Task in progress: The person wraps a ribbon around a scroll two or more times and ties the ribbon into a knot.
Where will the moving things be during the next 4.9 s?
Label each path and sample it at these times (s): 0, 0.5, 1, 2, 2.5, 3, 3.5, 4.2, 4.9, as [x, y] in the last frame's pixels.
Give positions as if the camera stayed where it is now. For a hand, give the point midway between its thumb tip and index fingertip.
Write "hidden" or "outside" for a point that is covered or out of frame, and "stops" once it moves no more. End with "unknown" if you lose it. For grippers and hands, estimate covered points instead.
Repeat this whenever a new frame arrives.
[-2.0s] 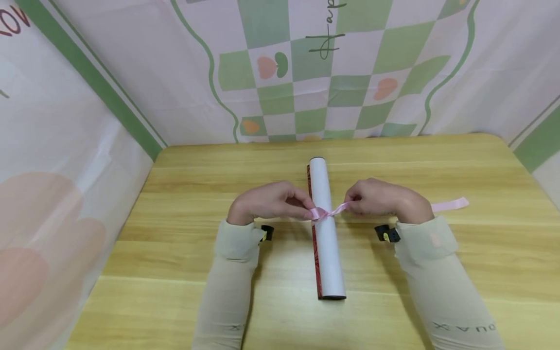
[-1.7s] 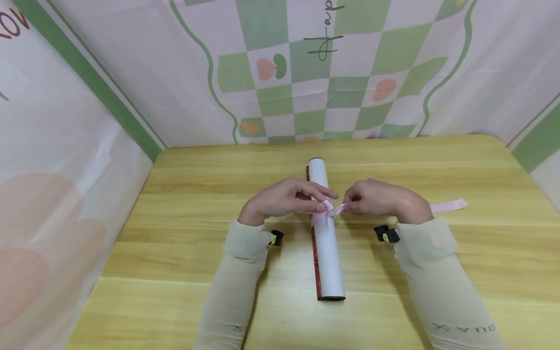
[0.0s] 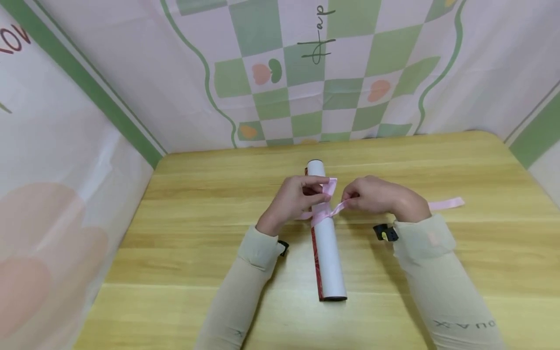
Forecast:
left hand: [342, 191] [333, 191] [331, 198] [327, 197] [325, 196] [323, 198] stops
right hand: [356, 207] [366, 199] [432, 219] [330, 192] [345, 209] [307, 235] [315, 262] [322, 268] [307, 257]

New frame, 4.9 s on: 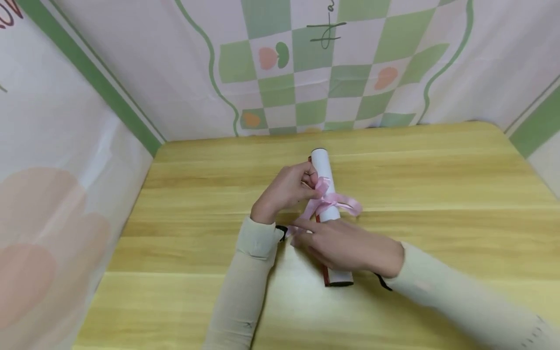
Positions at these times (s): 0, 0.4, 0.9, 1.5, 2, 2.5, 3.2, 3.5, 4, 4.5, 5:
left hand: [330, 191] [329, 192] [326, 193] [332, 194] [334, 187] [338, 185] [334, 201] [338, 204] [335, 199] [340, 198] [339, 199]
right hand: [314, 246] [308, 240] [333, 236] [369, 236] [334, 251] [318, 271] [364, 228] [368, 233] [355, 233] [355, 234] [352, 227]

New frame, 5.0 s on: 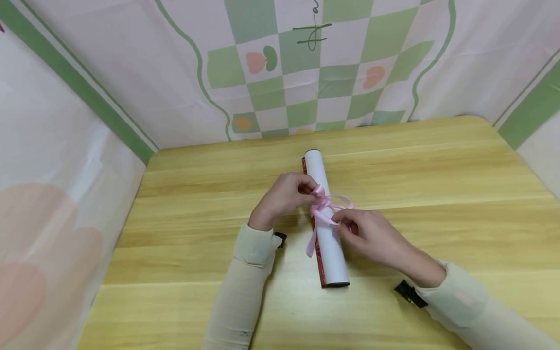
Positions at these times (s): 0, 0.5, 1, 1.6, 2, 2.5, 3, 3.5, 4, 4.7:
right hand: [346, 226] [347, 238] [355, 220] [351, 217] [351, 205] [348, 206] [346, 198] [346, 197] [349, 201] [346, 227]

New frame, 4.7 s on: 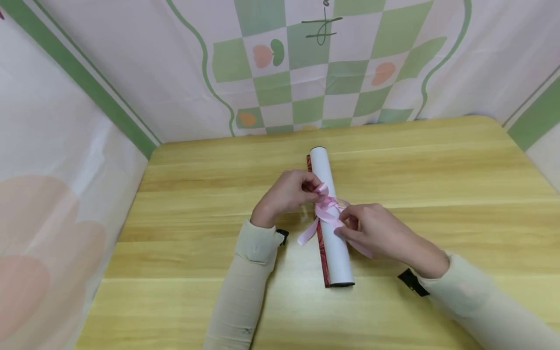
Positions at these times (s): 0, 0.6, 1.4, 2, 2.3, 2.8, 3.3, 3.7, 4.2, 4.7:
right hand: [352, 227] [346, 237] [347, 215] [353, 205] [347, 207] [352, 203] [352, 194] [350, 198] [351, 197] [357, 197]

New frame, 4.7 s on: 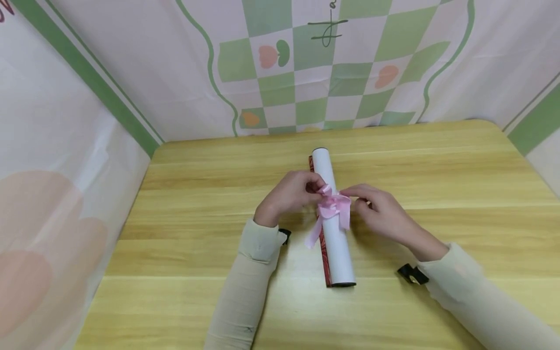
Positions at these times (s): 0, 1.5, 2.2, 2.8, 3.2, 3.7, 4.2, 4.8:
left hand: [337, 197] [332, 205] [327, 198] [322, 203] [321, 206] [320, 206] [317, 207] [314, 207]
right hand: [360, 198] [354, 204] [368, 198] [374, 207] [383, 213] [381, 206] [384, 209] [379, 209]

